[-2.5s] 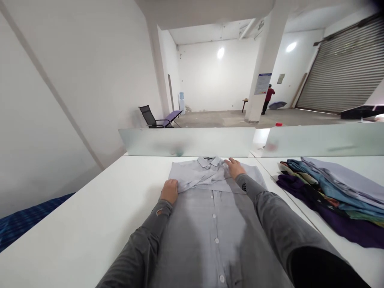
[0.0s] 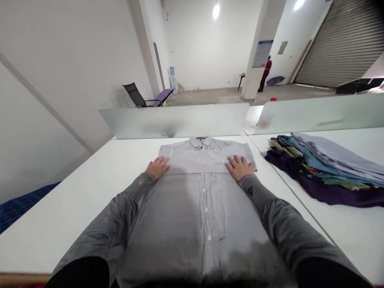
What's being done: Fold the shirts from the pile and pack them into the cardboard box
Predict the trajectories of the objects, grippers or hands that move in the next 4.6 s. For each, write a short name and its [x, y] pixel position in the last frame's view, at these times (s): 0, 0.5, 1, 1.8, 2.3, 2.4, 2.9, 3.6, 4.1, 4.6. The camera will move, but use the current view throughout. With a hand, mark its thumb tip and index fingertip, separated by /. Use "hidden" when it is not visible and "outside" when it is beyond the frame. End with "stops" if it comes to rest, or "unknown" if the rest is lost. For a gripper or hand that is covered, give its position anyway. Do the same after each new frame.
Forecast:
grey button-up shirt: [203, 196] [203, 196] [203, 198] [211, 212] [205, 170] [205, 170] [206, 189] [196, 208] stops
left hand: [168, 166]/[168, 159] [144, 228]/[148, 215] [129, 274]/[126, 275] [122, 232]/[126, 225] [158, 171]/[155, 170] [161, 200]/[167, 188] [151, 209]/[167, 201] [211, 183]/[209, 172] [208, 187]/[207, 177] [208, 187]/[207, 178]
right hand: [227, 164]/[229, 158] [278, 214]/[274, 204] outside/[301, 285] [333, 217]/[318, 211] [250, 158]/[250, 158] [248, 186]/[244, 174] [268, 210]/[250, 199] [230, 179]/[232, 168] [226, 178]/[225, 170] [228, 174]/[227, 166]

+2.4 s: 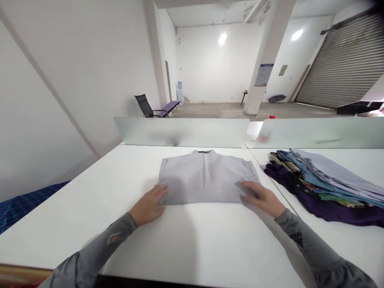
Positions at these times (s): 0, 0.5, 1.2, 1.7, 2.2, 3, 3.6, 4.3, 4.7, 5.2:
grey button-up shirt: [205, 178] [205, 197] [195, 214] stops
left hand: [162, 204]/[168, 192] [151, 213]/[167, 206] [210, 191]/[209, 180] [207, 195]/[206, 186] stops
right hand: [245, 196]/[242, 184] [264, 222]/[247, 209] [229, 188]/[231, 178] [225, 187]/[224, 180] [227, 183]/[226, 176] [223, 188]/[220, 181] stops

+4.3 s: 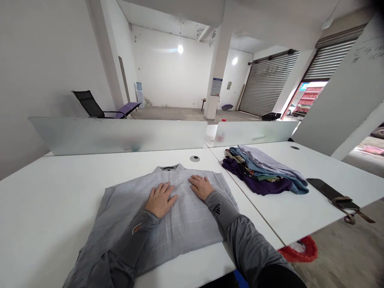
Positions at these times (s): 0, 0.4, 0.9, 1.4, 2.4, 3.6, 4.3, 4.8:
grey button-up shirt: [161, 222] [161, 222] [161, 222] [161, 222] [161, 222] [174, 213] [131, 221] [144, 220]
left hand: [175, 196]/[174, 187] [176, 196]/[174, 187] [176, 196]/[174, 187] [175, 196]/[174, 187] [176, 196]/[174, 187] [177, 193]/[174, 182] [58, 250]/[56, 240] [90, 255]/[87, 238]
right hand: [191, 185]/[187, 180] [191, 186]/[188, 178] [192, 184]/[187, 180] [192, 185]/[187, 180] [192, 185]/[187, 180] [221, 190]/[223, 192] [110, 210]/[112, 196] [148, 215]/[151, 210]

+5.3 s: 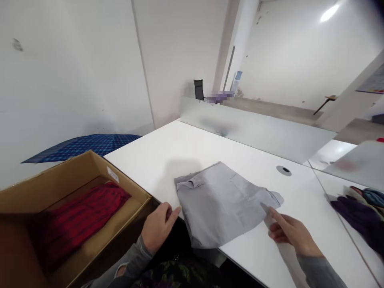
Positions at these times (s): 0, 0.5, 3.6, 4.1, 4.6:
grey button-up shirt: [223, 205] [210, 209] hidden hidden hidden
left hand: [178, 208]/[172, 217] [178, 236]/[181, 224] unknown
right hand: [269, 208]/[272, 222] [241, 199]/[242, 196] [286, 263]/[280, 261] [282, 266]/[280, 268] [287, 269]/[279, 264]

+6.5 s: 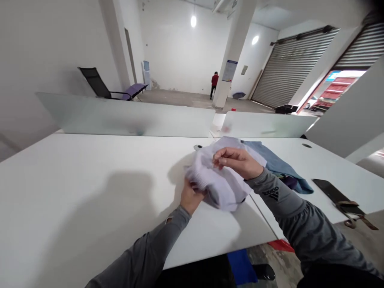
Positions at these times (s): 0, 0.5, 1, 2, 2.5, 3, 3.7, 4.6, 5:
lavender striped shirt: [219, 176] [196, 183] [202, 190] [194, 199] [221, 264] [150, 182] [166, 186] [171, 188] [171, 190]
right hand: [224, 158]/[221, 157] [214, 206]/[210, 203] [243, 193]/[238, 192] [249, 182]/[245, 180] unknown

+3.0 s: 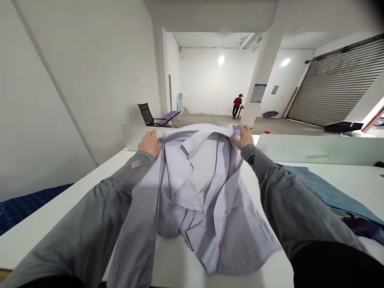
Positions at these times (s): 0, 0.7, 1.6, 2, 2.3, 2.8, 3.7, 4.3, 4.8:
lavender striped shirt: [195, 196] [204, 203] [206, 206] [209, 207] [206, 214] [204, 222] [204, 222] [204, 221] [204, 211]
left hand: [161, 141]/[157, 134] [161, 218]/[163, 216] [179, 234]/[178, 231] [170, 212]/[169, 211] [163, 217]/[160, 217] [147, 241]/[147, 238] [124, 174]/[126, 171] [189, 174]/[183, 171] unknown
right hand: [233, 134]/[234, 128] [274, 175]/[272, 172] [262, 225]/[265, 219] [263, 221]/[264, 226] [268, 236]/[266, 232] [276, 241]/[277, 245] [207, 257]/[195, 259] [216, 193]/[212, 192] [217, 193]/[212, 193]

